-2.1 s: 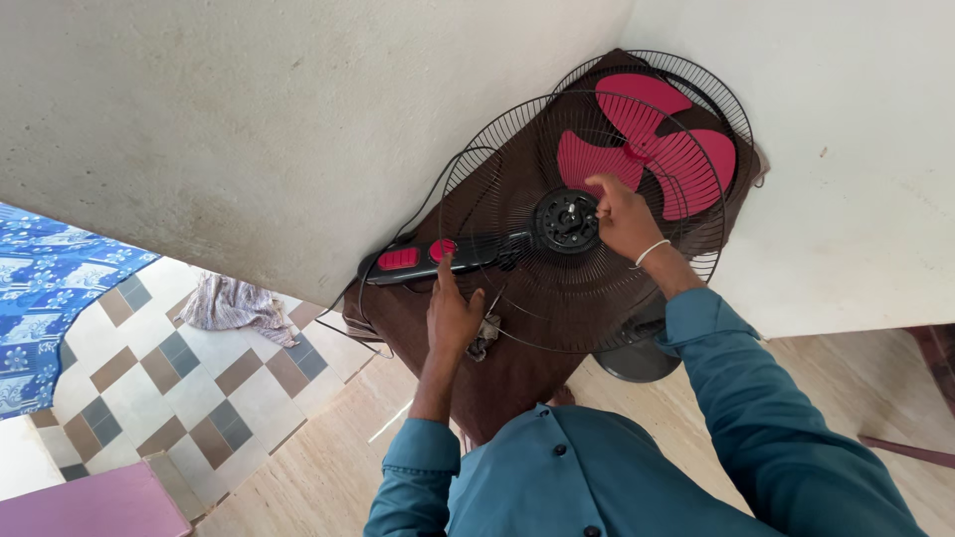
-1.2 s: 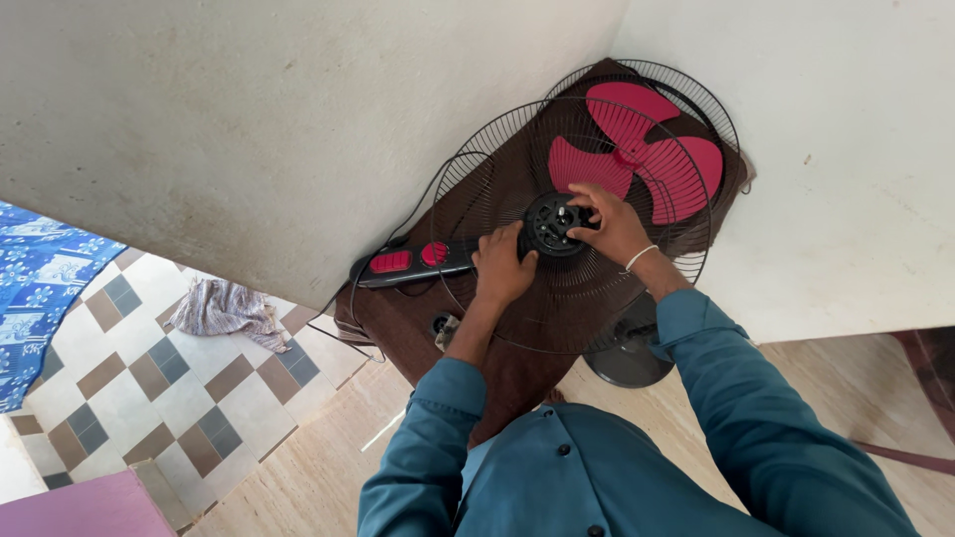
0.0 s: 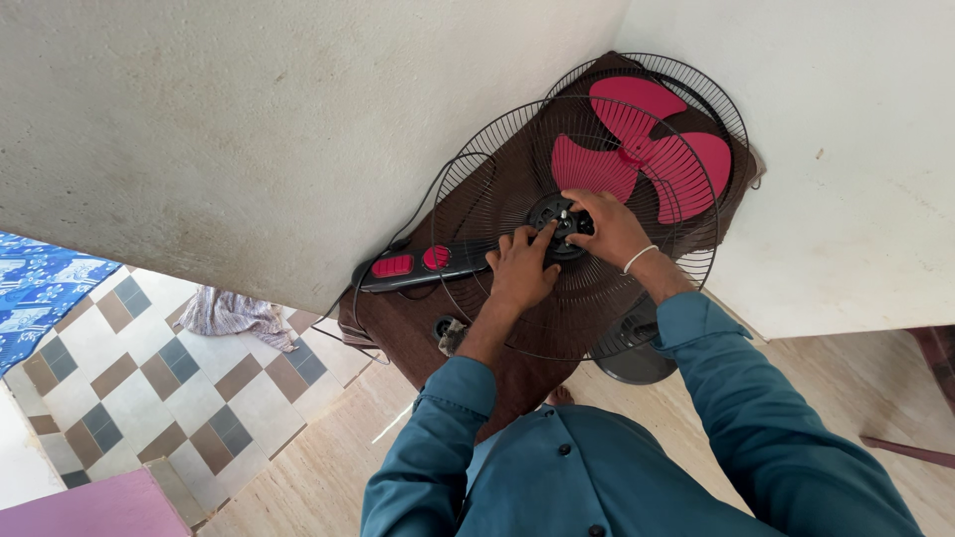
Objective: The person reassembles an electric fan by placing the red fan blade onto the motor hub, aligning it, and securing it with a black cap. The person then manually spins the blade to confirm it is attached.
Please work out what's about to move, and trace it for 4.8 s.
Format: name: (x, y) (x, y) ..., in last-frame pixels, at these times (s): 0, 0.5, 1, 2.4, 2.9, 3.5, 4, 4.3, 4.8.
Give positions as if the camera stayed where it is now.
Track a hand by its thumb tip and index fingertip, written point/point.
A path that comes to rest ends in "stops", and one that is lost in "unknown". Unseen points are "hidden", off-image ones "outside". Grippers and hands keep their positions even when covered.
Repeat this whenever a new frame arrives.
left hand: (555, 274)/(551, 223) (556, 271)/(547, 227) (554, 273)/(553, 220) (466, 273)/(437, 238) (449, 277)/(439, 241) (455, 284)/(432, 238) (458, 282)/(428, 238) (457, 282)/(428, 236) (497, 271)/(485, 236)
right hand: (570, 243)/(565, 192) (571, 243)/(568, 201) (567, 245)/(565, 203) (561, 247)/(570, 208) (566, 243)/(559, 212) (558, 240)/(566, 207) (557, 239)/(557, 207) (551, 232)/(572, 205) (548, 224)/(576, 201)

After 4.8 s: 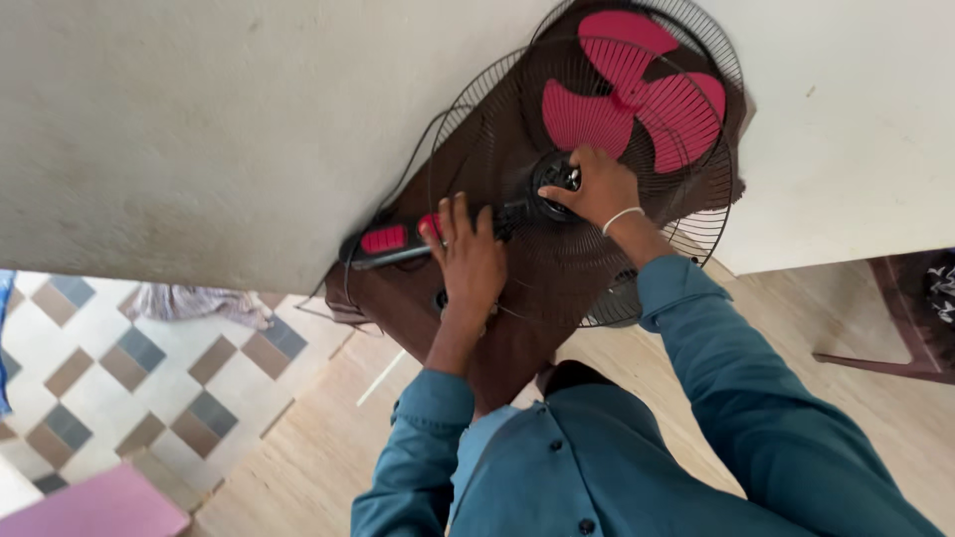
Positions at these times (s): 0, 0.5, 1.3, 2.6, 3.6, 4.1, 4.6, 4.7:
left hand: (496, 249)/(483, 213) (547, 243)/(536, 202) (555, 242)/(546, 197) (559, 243)/(542, 200) (556, 240)/(543, 201) (557, 239)/(544, 199) (553, 234)/(541, 197) (539, 230)/(524, 195)
right hand: (546, 196)/(575, 169) (590, 212)/(561, 184) (578, 218)/(562, 182) (576, 219)/(578, 178) (584, 221)/(588, 181) (584, 222)/(573, 163) (578, 220)/(566, 179) (577, 218)/(566, 179)

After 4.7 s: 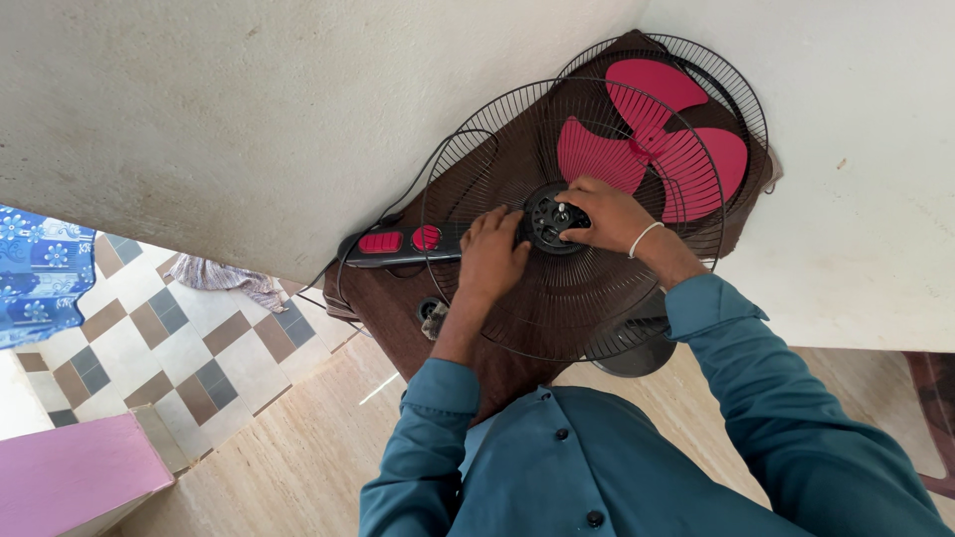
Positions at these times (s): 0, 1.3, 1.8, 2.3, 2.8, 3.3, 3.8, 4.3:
left hand: (525, 246)/(516, 210) (532, 259)/(522, 217) (539, 257)/(546, 208) (537, 258)/(543, 208) (534, 259)/(529, 206) (532, 256)/(519, 203) (467, 248)/(436, 213) (463, 251)/(432, 214)
right hand: (566, 240)/(560, 200) (563, 232)/(571, 199) (566, 232)/(566, 202) (564, 235)/(572, 201) (561, 239)/(561, 182) (569, 238)/(580, 196) (570, 238)/(565, 195) (566, 240)/(561, 199)

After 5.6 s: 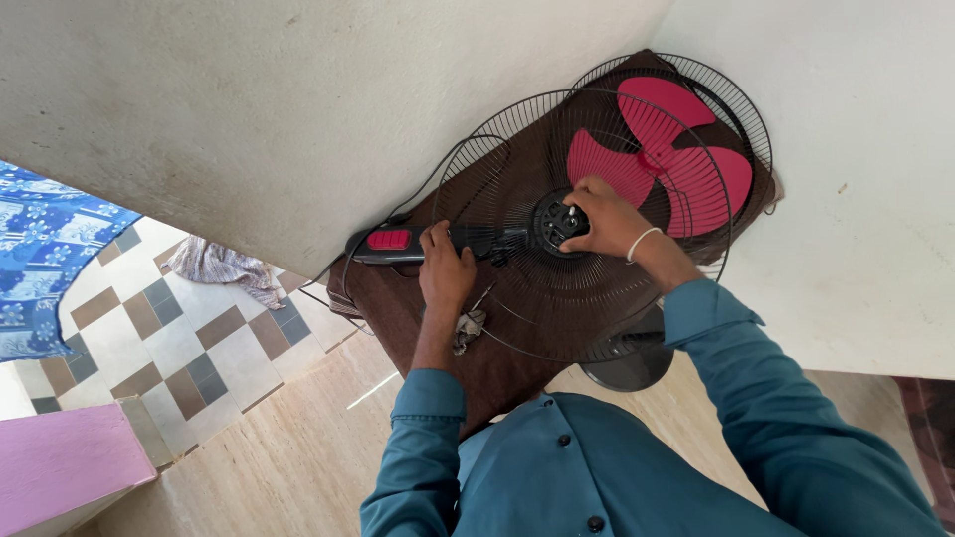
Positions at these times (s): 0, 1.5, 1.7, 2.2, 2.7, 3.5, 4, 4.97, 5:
right hand: (566, 250)/(568, 207) (576, 241)/(572, 206) (565, 242)/(586, 211) (579, 237)/(566, 205) (553, 243)/(579, 220) (561, 237)/(587, 211) (574, 243)/(564, 201) stops

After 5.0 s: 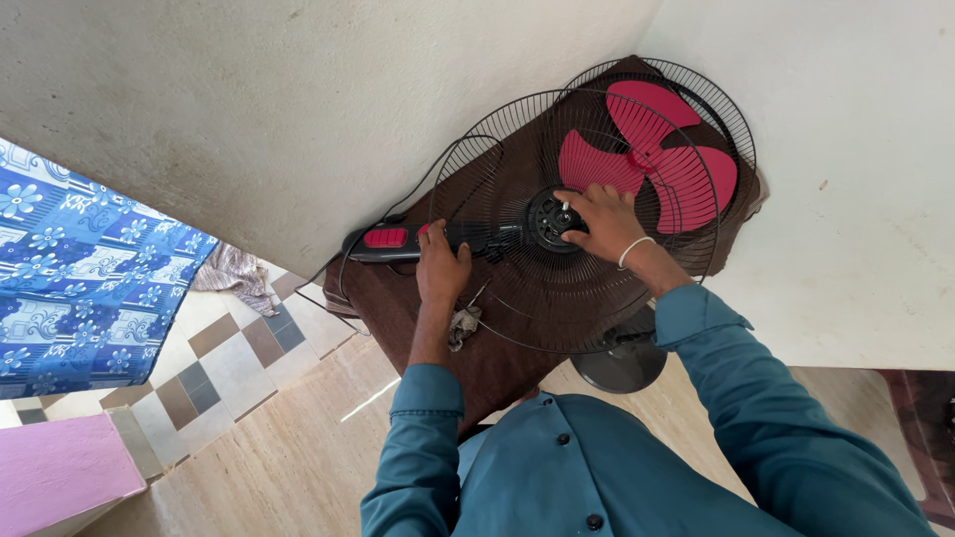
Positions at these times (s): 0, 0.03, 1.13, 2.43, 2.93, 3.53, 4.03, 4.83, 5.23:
right hand: (566, 240)/(560, 198) (567, 239)/(561, 199) (563, 244)/(572, 210) (556, 233)/(580, 212) (564, 242)/(559, 200) (552, 231)/(582, 214) (568, 246)/(564, 204) (562, 233)/(582, 213) (553, 229)/(580, 215)

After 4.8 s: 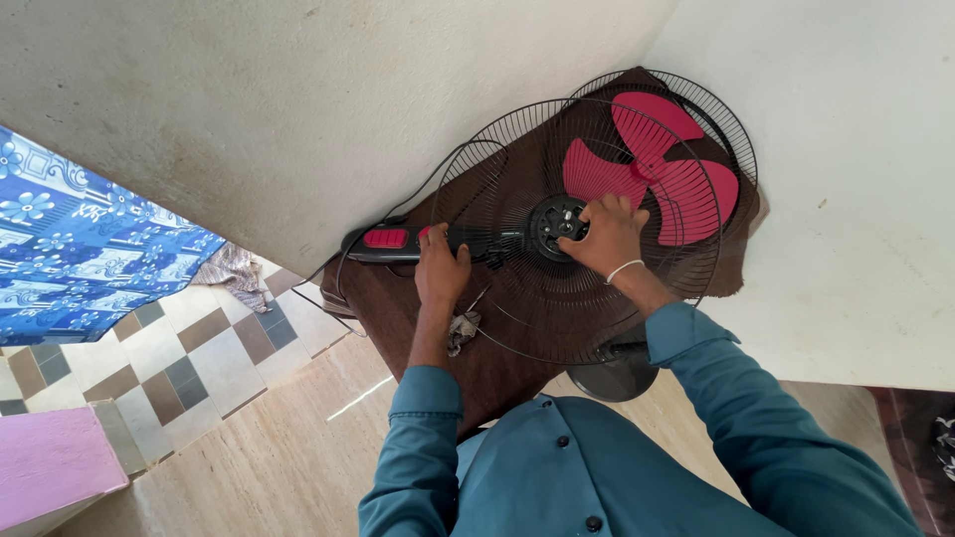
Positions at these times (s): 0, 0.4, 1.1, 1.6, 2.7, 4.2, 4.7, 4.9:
right hand: (565, 242)/(585, 223) (556, 238)/(582, 225) (562, 247)/(575, 212) (551, 240)/(582, 221) (569, 246)/(570, 211) (565, 251)/(571, 214) (749, 206)/(752, 199) (698, 228)/(697, 220)

